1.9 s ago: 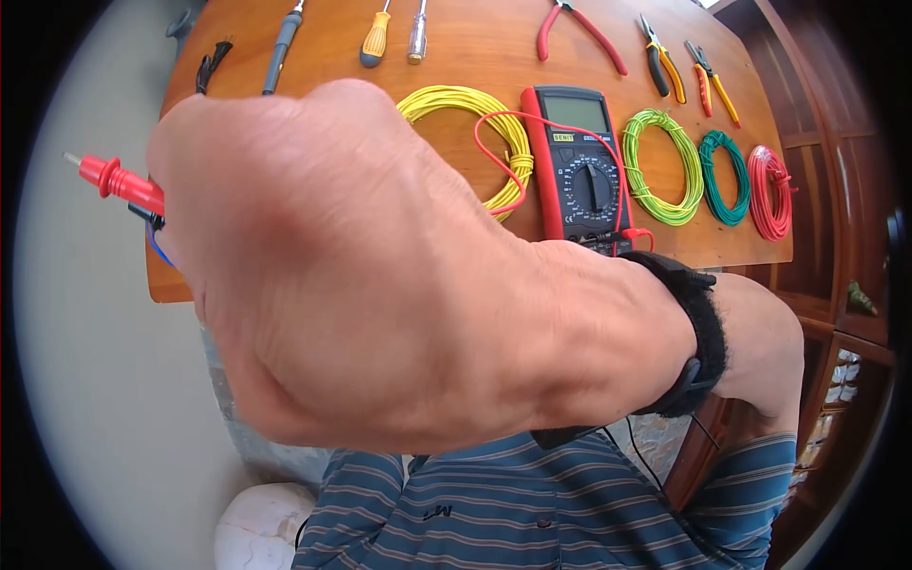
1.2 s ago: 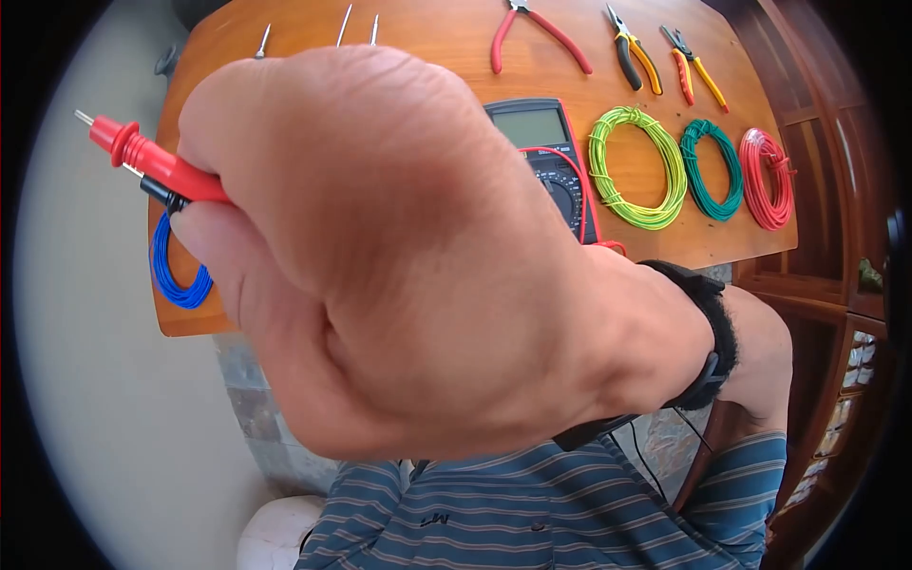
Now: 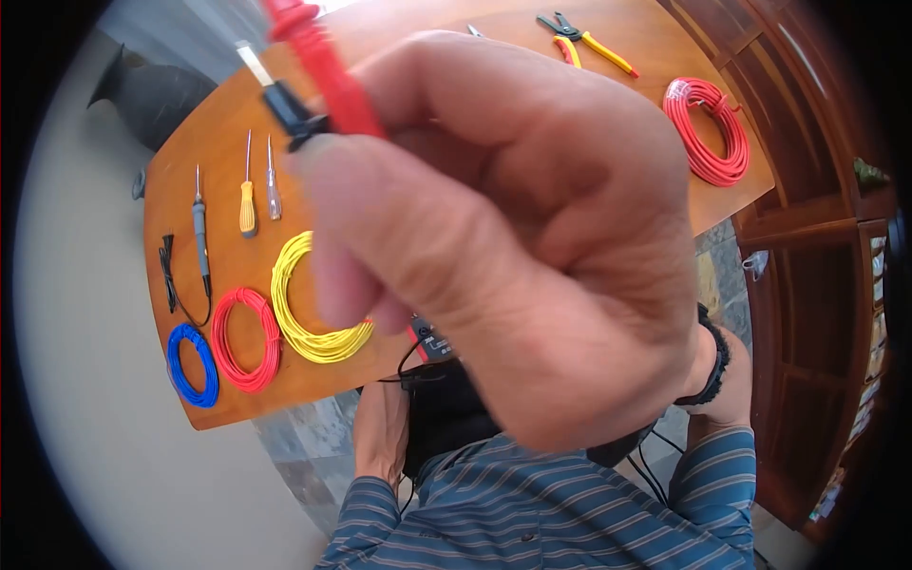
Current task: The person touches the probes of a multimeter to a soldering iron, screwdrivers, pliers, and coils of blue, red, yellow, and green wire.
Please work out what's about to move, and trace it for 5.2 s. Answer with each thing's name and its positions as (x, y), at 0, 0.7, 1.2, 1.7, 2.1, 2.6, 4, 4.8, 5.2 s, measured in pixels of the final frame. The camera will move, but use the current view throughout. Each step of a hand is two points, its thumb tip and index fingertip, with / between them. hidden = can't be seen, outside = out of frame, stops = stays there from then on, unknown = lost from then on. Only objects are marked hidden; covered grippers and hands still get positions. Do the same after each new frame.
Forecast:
red multimeter probe: (331, 78) (764, 177) (770, 143) (773, 114) (760, 91) (772, 80) (618, 26) (366, 506) (400, 482)
black multimeter probe: (296, 121) (752, 210) (763, 166) (770, 133) (758, 107) (773, 95) (631, 39) (376, 519) hidden
left hand: (438, 379)/(421, 349) (482, 389)/(483, 341) (392, 408)/(387, 382) (378, 457)/(382, 442) (386, 461)/(390, 447) (390, 453)/(394, 439) (405, 429)/(409, 419) (416, 428)/(421, 418) (417, 443)/(426, 432)
right hand: (394, 155)/(387, 155) (776, 211)/(719, 193) (791, 166)/(726, 155) (806, 141)/(728, 122) (801, 118)/(707, 91) (820, 113)/(721, 81) (659, 81)/(654, 78) (406, 502)/(406, 477) (429, 478)/(437, 468)

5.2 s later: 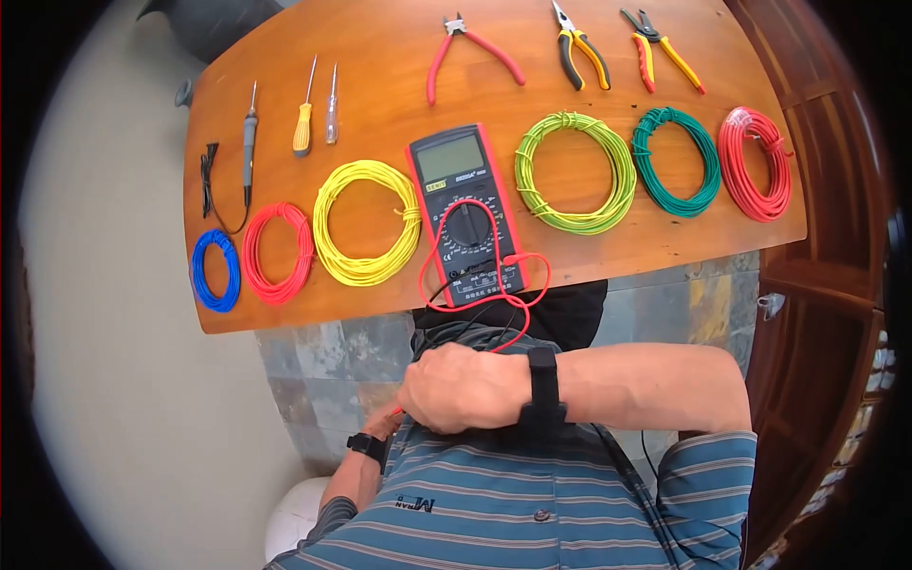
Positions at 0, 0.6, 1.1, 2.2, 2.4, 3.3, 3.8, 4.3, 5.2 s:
red multimeter probe: (398, 410) (401, 405) (423, 415) (407, 425) (418, 428) (413, 431) (410, 427) (411, 433) (384, 397)
black multimeter probe: hidden hidden hidden (417, 425) (428, 427) (423, 433) (420, 429) (422, 434) (398, 404)
left hand: (416, 379)/(425, 371) (418, 388)/(437, 387) (426, 387)/(440, 383) (431, 398)/(440, 383) (433, 392)/(440, 376) (433, 410)/(438, 395) (430, 414)/(434, 399) (432, 407)/(434, 393) (413, 414)/(415, 400)
right hand: (426, 412)/(434, 404) (442, 406)/(438, 394) (486, 421)/(470, 403) (446, 414)/(438, 409) (455, 417)/(446, 417) (448, 417)/(425, 426) (451, 417)/(434, 420) (453, 420)/(439, 418) (418, 403)/(411, 383)

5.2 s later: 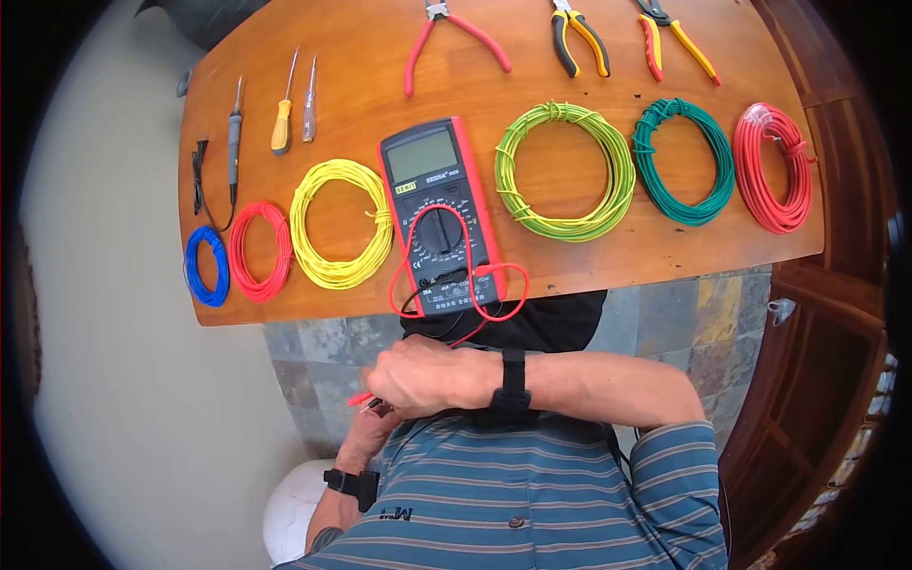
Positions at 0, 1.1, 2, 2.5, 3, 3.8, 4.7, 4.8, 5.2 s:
red multimeter probe: (362, 398) (355, 403) (355, 415) (351, 389) (346, 393) (318, 332) (310, 290) (319, 312) (315, 371)
black multimeter probe: (376, 405) (370, 406) (366, 419) (369, 398) (362, 400) (337, 354) (330, 318) (343, 330) (338, 387)
left hand: (399, 411)/(401, 396) (430, 386)/(428, 376) (401, 359)/(403, 356) (424, 382)/(423, 378) (429, 372)/(433, 362) (399, 358)/(415, 348) (425, 388)/(427, 385) (403, 380)/(399, 378) (322, 379)/(329, 323)
right hand: (396, 405)/(389, 384) (395, 398)/(391, 391) (384, 408)/(372, 397) (340, 400)/(328, 400) (333, 400)/(320, 398) (305, 368)/(302, 342) (306, 333)/(291, 305) (320, 344)/(307, 326) (342, 401)/(329, 374)

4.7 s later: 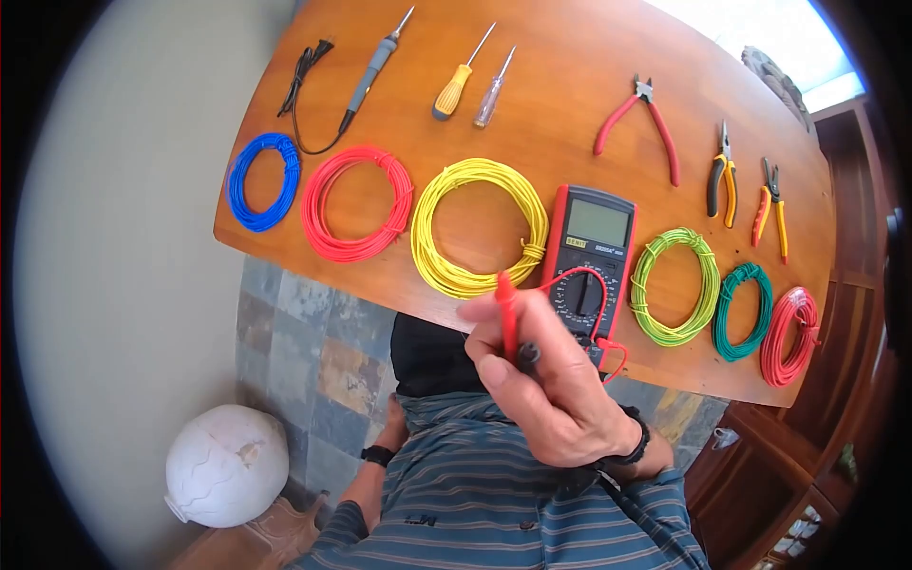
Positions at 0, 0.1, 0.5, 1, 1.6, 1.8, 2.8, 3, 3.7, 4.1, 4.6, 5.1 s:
red multimeter probe: (509, 316) (490, 337) (420, 383) (490, 376) (161, 312) (79, 369) hidden hidden hidden (388, 159) (440, 46) (445, 40)
black multimeter probe: (529, 356) (517, 367) (442, 407) (539, 404) (843, 422) hidden (641, 349) (603, 332) (582, 277) (545, 150) (499, 44) (525, 37)
left hand: (411, 394)/(410, 391) (391, 377)/(385, 374) (447, 402)/(457, 338) (496, 399)/(526, 355) (132, 317)/(150, 238) (71, 368)/(62, 292) unknown
right hand: (486, 359)/(466, 318) (479, 370)/(462, 344) (440, 423)/(437, 391) (519, 412)/(517, 363) (842, 440)/(850, 380) unknown

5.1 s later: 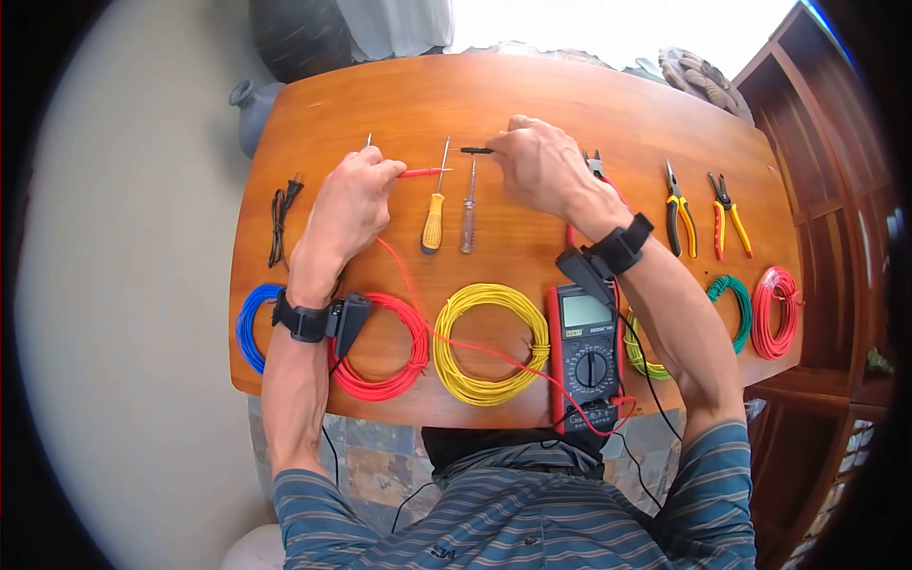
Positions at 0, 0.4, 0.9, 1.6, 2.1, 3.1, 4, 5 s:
red multimeter probe: (413, 172) (444, 168) (461, 159) (566, 164) (583, 156) (556, 156) (718, 184) (784, 300)
black multimeter probe: (482, 150) (494, 161) (548, 145) (623, 177) (685, 178) (720, 212) (741, 215) (807, 320)
left hand: (390, 179)/(400, 164) (422, 172)/(433, 162) (430, 165)/(444, 151) (549, 163)/(547, 161) (562, 161)/(553, 156) (555, 156)/(525, 148) (713, 182)/(697, 180) (779, 295)/(773, 287)
right hand: (508, 162)/(502, 158) (518, 169)/(509, 163) (571, 158)/(559, 154) (640, 184)/(637, 189) (690, 188)/(687, 205) (731, 222)/(725, 214) (744, 221)/(737, 227) (802, 326)/(795, 323)

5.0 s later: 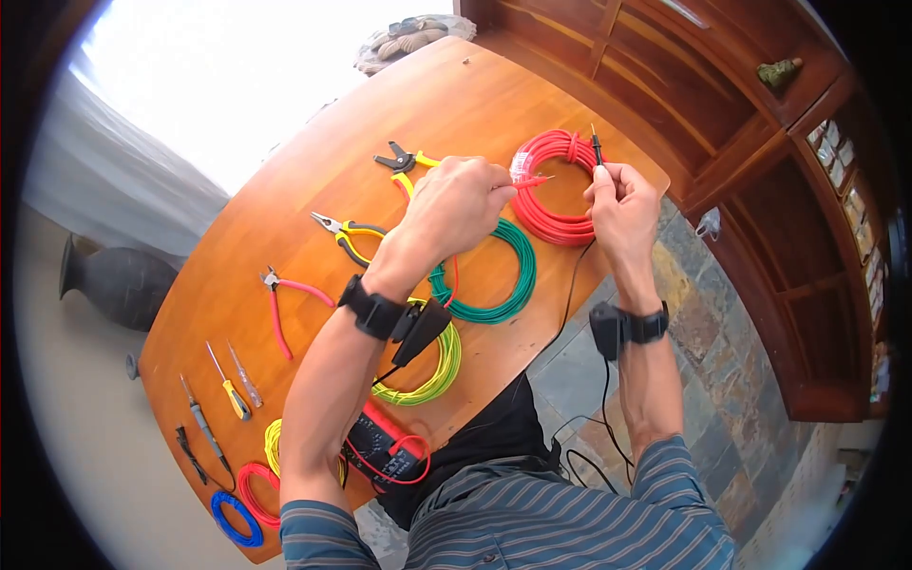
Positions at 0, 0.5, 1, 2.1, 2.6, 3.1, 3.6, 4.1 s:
red multimeter probe: (524, 182) (532, 171) hidden (429, 272) (426, 267) (379, 258) (332, 344) (335, 348)
black multimeter probe: (598, 154) (598, 158) (601, 157) (490, 251) (484, 248) (477, 251) (382, 327) (383, 324)
left hand: (506, 189)/(498, 186) (516, 183)/(509, 180) (512, 181)/(504, 180) (411, 283)/(404, 283) (404, 278)/(399, 275) (363, 273)/(360, 268) (315, 358)/(313, 350) (316, 360)/(315, 355)
right hand: (596, 169)/(588, 173) (600, 167)/(599, 175) (605, 164)/(602, 171) (498, 259)/(501, 259) (490, 257)/(493, 255) (485, 263)/(490, 261) (398, 338)/(400, 330) (401, 332)/(398, 324)

